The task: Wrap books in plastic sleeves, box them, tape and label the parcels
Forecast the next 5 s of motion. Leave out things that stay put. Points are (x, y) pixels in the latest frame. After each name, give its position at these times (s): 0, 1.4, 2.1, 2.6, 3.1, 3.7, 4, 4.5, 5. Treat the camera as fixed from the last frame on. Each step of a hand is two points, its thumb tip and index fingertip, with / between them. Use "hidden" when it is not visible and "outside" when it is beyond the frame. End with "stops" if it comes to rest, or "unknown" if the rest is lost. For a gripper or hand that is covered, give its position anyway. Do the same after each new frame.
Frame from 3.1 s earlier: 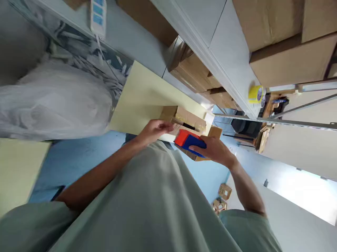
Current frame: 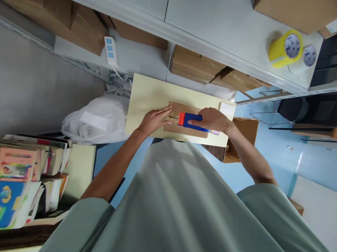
small cardboard parcel with white stickers: (185, 120) (185, 121) (185, 121) (186, 120) (189, 120) (179, 115) (176, 120) (172, 117) (170, 115)
orange and blue tape dispenser: (194, 122) (208, 125) (219, 128) (215, 128) (214, 127) (211, 125) (204, 133) hidden hidden
left hand: (171, 123)/(174, 111) (165, 114)/(163, 112) (165, 114)/(161, 112) (167, 114)/(162, 112) (168, 114)/(164, 119) (156, 115)/(157, 114) (156, 125)/(153, 120) (154, 125)/(152, 122) (151, 136)/(150, 128)
right hand: (188, 123)/(201, 126) (205, 126)/(212, 129) (217, 129)/(220, 129) (210, 128)/(213, 131) unknown

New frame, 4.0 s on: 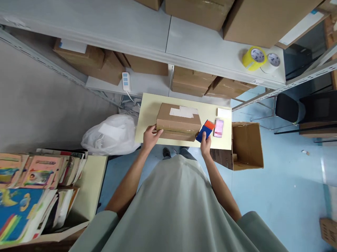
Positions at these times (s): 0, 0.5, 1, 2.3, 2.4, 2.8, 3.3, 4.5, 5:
orange and blue tape dispenser: (205, 131) hidden hidden (212, 153) (211, 154) (205, 155) (206, 147) (208, 138) (206, 138)
left hand: (161, 129)/(159, 126) (160, 130)/(158, 128) (158, 140)/(157, 132) (203, 154)/(208, 152) (201, 155)/(206, 152) (199, 153)/(197, 153) (186, 143)/(186, 142) (189, 133)/(187, 136) (185, 125)/(184, 128)

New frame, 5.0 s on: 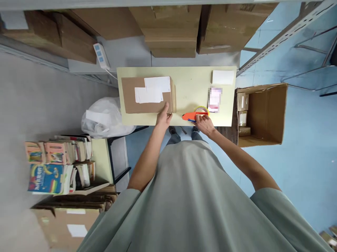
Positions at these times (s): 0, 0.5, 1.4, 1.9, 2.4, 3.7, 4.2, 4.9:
small cardboard parcel with white stickers: (148, 94) (150, 96) (155, 91) (146, 98) (147, 100) (158, 99) (159, 99) (155, 97)
orange and blue tape dispenser: (196, 115) (183, 117) (189, 92) (164, 117) (180, 122) (177, 119) (205, 107) (186, 104)
left hand: (167, 103)/(169, 105) (159, 109)/(156, 109) (160, 112)/(156, 110) (156, 87)/(137, 84) (162, 91)/(141, 83) (172, 115)/(173, 106) (172, 116)/(172, 109) (175, 119)/(175, 109)
right hand: (192, 122)/(197, 117) (183, 123)/(184, 118) (191, 98)/(189, 93) (165, 122)/(160, 122) (184, 127)/(180, 124) (175, 127)/(171, 127) (207, 111)/(204, 111) (185, 108)/(184, 107)

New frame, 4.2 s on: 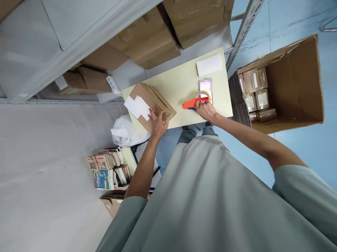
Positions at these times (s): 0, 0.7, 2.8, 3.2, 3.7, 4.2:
small cardboard parcel with white stickers: (149, 108) (146, 107) (157, 110) (151, 109) (149, 103) (156, 103)
orange and blue tape dispenser: (196, 102) (179, 105) outside stops
left hand: (167, 119)/(166, 113) (170, 122)/(169, 113) (150, 83)/(150, 85) (141, 80)/(149, 88) (133, 113)/(136, 100) (147, 105)/(144, 107)
right hand: (198, 107)/(198, 106) (177, 109)/(178, 108) (177, 116)/(178, 120) (174, 117)/(168, 118) (167, 102)/(172, 102) (160, 101)/(176, 102)

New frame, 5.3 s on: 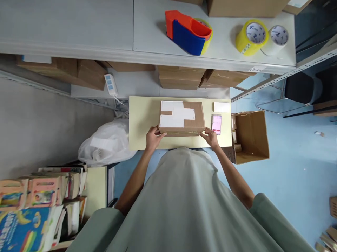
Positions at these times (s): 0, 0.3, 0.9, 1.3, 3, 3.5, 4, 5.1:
white shipping label: (222, 107) (222, 107) (222, 107) (217, 106) (222, 104) (211, 103) (208, 104) (219, 108)
left hand: (166, 131)/(161, 127) (166, 138)/(159, 128) (208, 114)/(205, 103) (209, 113)/(208, 109) (217, 100)/(213, 106) (210, 97)/(204, 103) (203, 99)/(201, 103) (217, 104)/(211, 111)
right hand: (198, 131)/(198, 129) (199, 138)/(196, 131) (226, 112)/(225, 110) (223, 109)/(222, 108) (226, 103)/(221, 106) (213, 100)/(215, 107) (210, 101)/(213, 107) (226, 97)/(219, 110)

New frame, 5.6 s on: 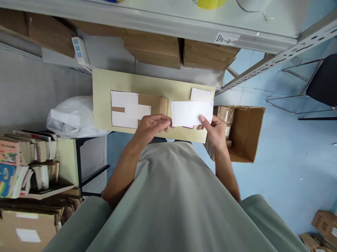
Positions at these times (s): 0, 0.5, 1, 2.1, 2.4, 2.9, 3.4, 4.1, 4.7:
white shipping label: (192, 113) (191, 113) (188, 117) (179, 131) (182, 131) (194, 123) (182, 122) (67, 119) (55, 118)
translucent label backing sheet: hidden hidden hidden hidden hidden (166, 121) (98, 105) outside hidden
left hand: (170, 121)/(171, 126) (173, 127)/(169, 130) (172, 132)/(169, 135) (181, 139)/(181, 143) (180, 140)/(180, 142) (151, 126)/(151, 126) (87, 115)/(90, 115) outside outside/(10, 71)
right hand: (199, 116)/(199, 126) (199, 115)/(199, 125) (196, 118)/(197, 129) (183, 139)/(181, 139) (189, 138)/(188, 141) (208, 127)/(207, 130) (183, 122)/(187, 127) (50, 129)/(81, 134) (39, 126)/(71, 132)

